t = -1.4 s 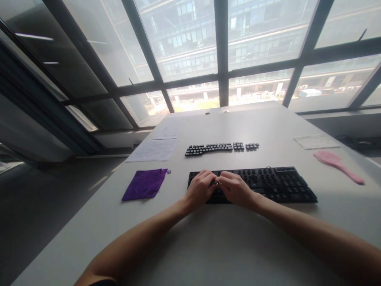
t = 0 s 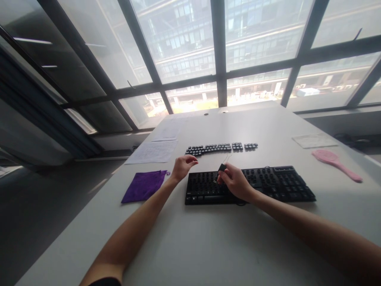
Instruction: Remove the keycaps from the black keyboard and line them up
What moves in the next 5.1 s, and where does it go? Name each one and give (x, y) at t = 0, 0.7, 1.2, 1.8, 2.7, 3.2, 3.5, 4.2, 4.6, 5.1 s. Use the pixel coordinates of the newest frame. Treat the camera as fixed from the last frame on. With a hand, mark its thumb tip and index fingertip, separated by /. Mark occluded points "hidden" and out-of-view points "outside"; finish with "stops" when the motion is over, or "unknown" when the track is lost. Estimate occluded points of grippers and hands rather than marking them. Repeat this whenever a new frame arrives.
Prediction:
black keycap: (195, 162) (199, 154) (198, 154) hidden hidden hidden hidden hidden hidden hidden
black keycap: hidden hidden hidden hidden hidden hidden (218, 177) (198, 160) (197, 165) (203, 154)
left hand: (200, 161)/(198, 161) (204, 156)/(205, 156) (203, 154)/(204, 153) (213, 173)/(216, 173) (223, 189)/(221, 187) (222, 183)/(221, 180) (222, 184)/(221, 173) (202, 160)/(201, 159) (198, 164)/(200, 163) (208, 156)/(208, 155)
right hand: (219, 172)/(221, 175) (219, 172)/(220, 175) (219, 172)/(221, 175) (222, 174)/(223, 177) (223, 181)/(219, 182) (222, 177)/(222, 179) (223, 174)/(222, 176) stops

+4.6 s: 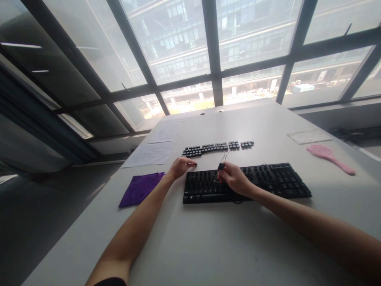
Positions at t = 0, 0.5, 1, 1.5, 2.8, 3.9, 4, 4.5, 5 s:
black wire keycap puller: (221, 167) (221, 167) (220, 167) (223, 165) (227, 170) (228, 169) (229, 167) stops
black keycap: (195, 165) (200, 155) (199, 154) hidden hidden hidden hidden hidden hidden
black keycap: hidden hidden hidden hidden hidden (222, 176) (223, 176) (211, 166) (202, 160)
left hand: (195, 165)/(197, 164) (205, 156)/(205, 156) (203, 154)/(204, 154) (203, 155)/(205, 154) (225, 183)/(225, 182) (225, 183)/(224, 173) (224, 182)/(226, 175) (215, 168)/(214, 166) (204, 161)/(205, 161)
right hand: (219, 172)/(220, 174) (219, 172)/(220, 174) (219, 172)/(220, 174) (221, 169)/(221, 172) (227, 175)/(227, 178) (226, 173)/(226, 176) (226, 171)/(227, 174) stops

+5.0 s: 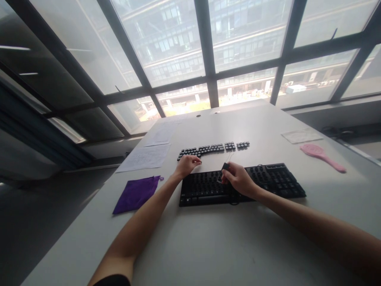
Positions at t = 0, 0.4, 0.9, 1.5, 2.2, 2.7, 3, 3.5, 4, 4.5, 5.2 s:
black wire keycap puller: (226, 167) (226, 167) (226, 167) (227, 169) (222, 179) (225, 175) (229, 171) (225, 172) (228, 168) stops
black keycap: hidden hidden hidden hidden hidden hidden hidden hidden (223, 176) (204, 159) (203, 154)
left hand: (200, 163)/(201, 163) (204, 157)/(205, 157) (202, 156)/(203, 154) (219, 178)/(224, 179) (216, 183)/(222, 183) (227, 188)/(222, 187) (227, 184)/(227, 182) (225, 182)/(223, 174) (226, 183)/(228, 181) (207, 159)/(207, 159) (206, 155)/(207, 155)
right hand: (222, 171)/(224, 174) (222, 171)/(224, 174) (223, 171)/(224, 174) (225, 174)/(227, 176) (226, 183)/(222, 187) (225, 180)/(225, 182) (228, 174)/(228, 178) (225, 176)/(224, 178) (226, 172)/(227, 174) stops

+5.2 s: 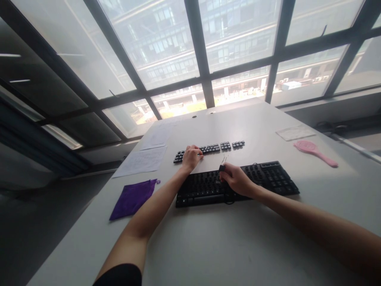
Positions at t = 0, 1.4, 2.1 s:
black wire keycap puller: (222, 168) (227, 174) (225, 180)
left hand: (202, 156)/(203, 156) (227, 189)/(225, 185) (226, 183)/(226, 181)
right hand: (221, 173)/(222, 177) (227, 179)/(225, 180) (228, 181)/(225, 186)

